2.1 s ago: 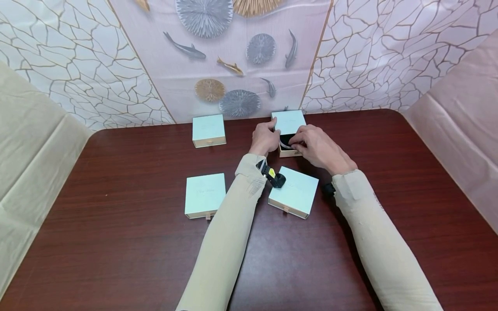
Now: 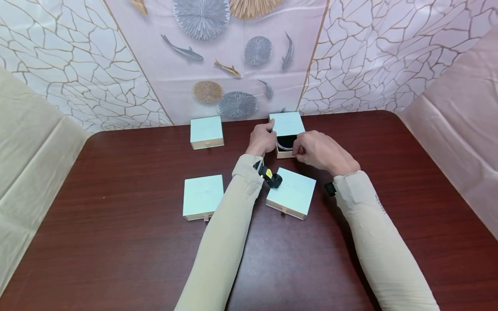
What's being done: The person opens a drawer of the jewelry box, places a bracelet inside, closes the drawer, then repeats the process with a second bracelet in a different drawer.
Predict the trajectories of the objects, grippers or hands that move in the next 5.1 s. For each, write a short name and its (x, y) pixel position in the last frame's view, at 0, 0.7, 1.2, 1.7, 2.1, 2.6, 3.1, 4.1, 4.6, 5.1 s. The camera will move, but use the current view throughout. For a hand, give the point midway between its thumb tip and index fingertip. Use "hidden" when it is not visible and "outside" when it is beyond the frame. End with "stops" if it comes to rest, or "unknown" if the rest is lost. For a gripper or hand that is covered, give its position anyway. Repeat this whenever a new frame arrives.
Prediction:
right hand: (303, 156) (302, 156) (304, 155) (303, 155) (303, 154) (301, 152) (300, 151) (298, 149) stops

